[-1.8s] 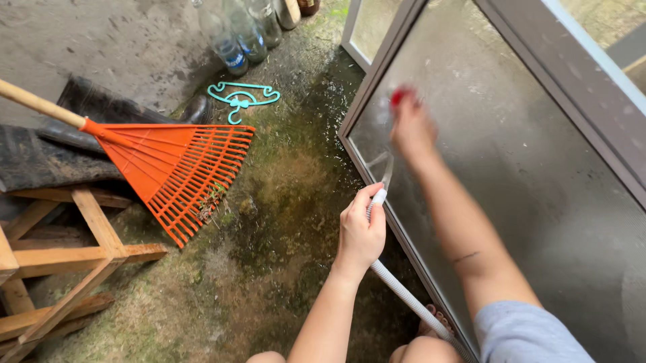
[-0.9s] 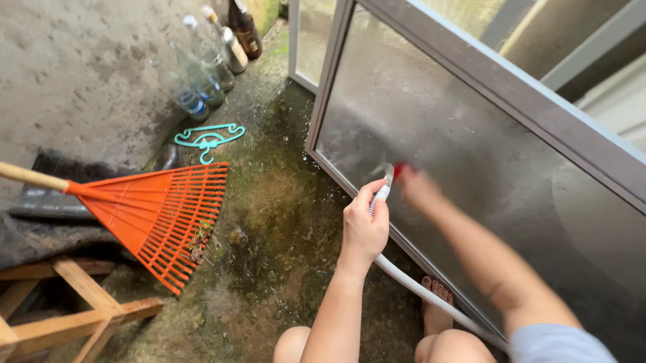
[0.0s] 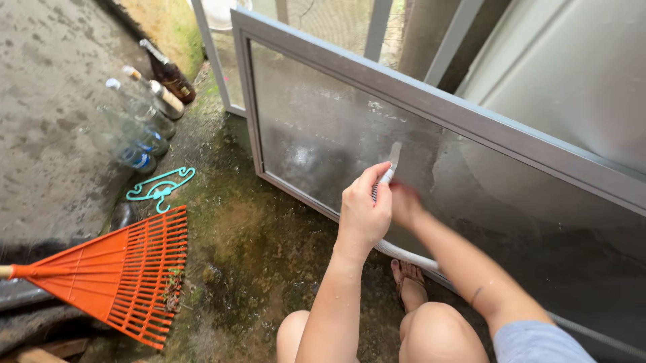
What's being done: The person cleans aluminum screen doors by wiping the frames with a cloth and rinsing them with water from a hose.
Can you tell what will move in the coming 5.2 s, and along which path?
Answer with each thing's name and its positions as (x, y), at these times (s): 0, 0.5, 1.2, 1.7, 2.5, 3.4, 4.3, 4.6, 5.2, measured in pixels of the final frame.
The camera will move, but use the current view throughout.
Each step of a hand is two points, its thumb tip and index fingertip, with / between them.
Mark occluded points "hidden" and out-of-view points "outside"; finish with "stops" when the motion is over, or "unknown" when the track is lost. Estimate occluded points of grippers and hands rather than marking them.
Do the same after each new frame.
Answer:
red scrub brush: (398, 190) (443, 163) (457, 212) (473, 212) (484, 216) (604, 250) (511, 185) (459, 145) (425, 127)
white corrugated water hose: (390, 249) (427, 251) (447, 249) (461, 250) (460, 251) (460, 257) (453, 249) (433, 244) (396, 233)
left hand: (383, 181)/(387, 163) (440, 183)/(446, 165) (486, 188)/(476, 173) (494, 186)/(486, 179) (498, 198)/(491, 188) (498, 209)/(494, 194) (479, 186)/(477, 176) (442, 170)/(444, 156) (382, 162)/(379, 150)
right hand: (378, 193)/(376, 182) (434, 186)/(431, 177) (437, 218)/(434, 214) (455, 215)/(455, 210) (464, 222)/(470, 222) (560, 246)/(566, 241) (490, 195)/(493, 191) (439, 161)/(440, 150) (403, 138)/(412, 140)

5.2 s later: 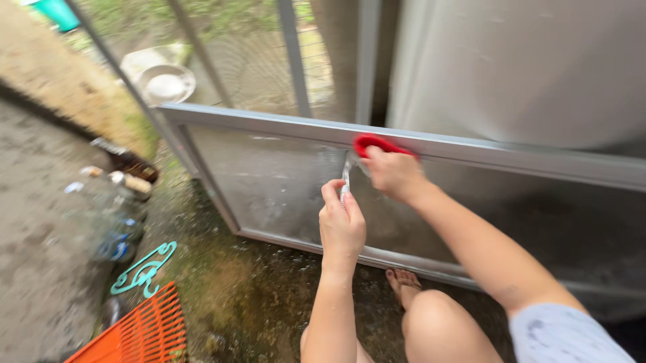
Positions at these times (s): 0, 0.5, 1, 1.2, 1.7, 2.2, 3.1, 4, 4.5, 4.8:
red scrub brush: (382, 146) (263, 124) (273, 120) (275, 121) (259, 129) (220, 150) hidden (189, 125) (185, 123) (222, 183)
white corrugated water hose: (376, 254) (335, 263) (343, 252) (339, 255) (300, 244) (260, 260) (215, 248) (223, 235) (223, 240) (243, 257)
left hand: (346, 192)/(341, 181) (288, 206)/(281, 198) (306, 195)/(296, 185) (301, 197)/(291, 188) (241, 207)/(234, 203) (197, 221)/(192, 218) (163, 192)/(154, 185) (166, 170)/(165, 168) (160, 178)/(159, 176) (188, 202)/(187, 200)
right hand: (364, 161)/(373, 160) (268, 141)/(260, 134) (273, 137)/(271, 132) (268, 133)/(270, 130) (257, 147)/(252, 140) (210, 162)/(206, 153) (209, 176)/(207, 178) (193, 137)/(194, 135) (189, 133)/(186, 131) (219, 183)/(215, 181)

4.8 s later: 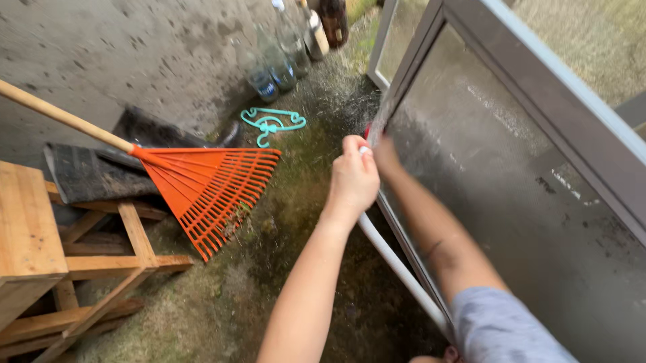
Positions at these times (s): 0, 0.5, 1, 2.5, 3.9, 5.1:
red scrub brush: (371, 136) (366, 166) (367, 132) (375, 166) (512, 115) outside
white corrugated water hose: (384, 248) (363, 268) (356, 269) (350, 264) (465, 328) outside
left hand: (369, 152)/(366, 146) (349, 175)/(346, 171) (339, 176)/(337, 172) (335, 176)/(332, 169) (484, 222)/(480, 207) outside
right hand: (370, 135)/(366, 129) (358, 153)/(355, 151) (359, 139)/(361, 134) (355, 161)/(358, 153) (494, 136)/(499, 119) outside

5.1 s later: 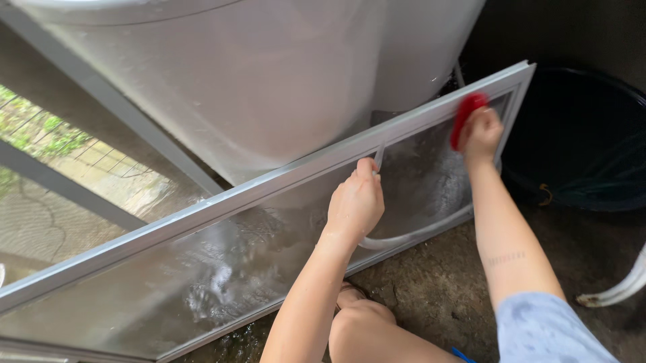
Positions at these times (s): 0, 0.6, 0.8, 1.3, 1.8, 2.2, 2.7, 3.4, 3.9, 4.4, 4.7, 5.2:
red scrub brush: (467, 119) (463, 108) (446, 113) (412, 115) (429, 95) (434, 83) (395, 107) (423, 117) (424, 95) (431, 86) (427, 159) (425, 105)
white corrugated water hose: (384, 243) (415, 191) (425, 180) (420, 171) (390, 179) (403, 171) (408, 171) (417, 175) (423, 174) (441, 207) (434, 213) (432, 217)
left hand: (377, 176)/(370, 168) (412, 139)/(407, 131) (417, 127)/(412, 118) (403, 118)/(396, 107) (366, 130)/(356, 110) (393, 113)/(387, 106) (396, 119)/(390, 113) (399, 119)/(393, 114) (402, 115)/(396, 110) (428, 158)/(423, 155) (427, 168)/(422, 166) (420, 178)/(418, 172)
right hand: (472, 111)/(460, 122) (482, 96)/(468, 107) (456, 102)/(446, 112) (416, 111)/(413, 121) (437, 89)/(428, 101) (435, 82)/(427, 93) (412, 97)/(404, 109) (434, 118)/(429, 129) (433, 103)/(427, 118) (439, 93)/(429, 99) (428, 154)/(424, 168) (434, 102)/(427, 117)

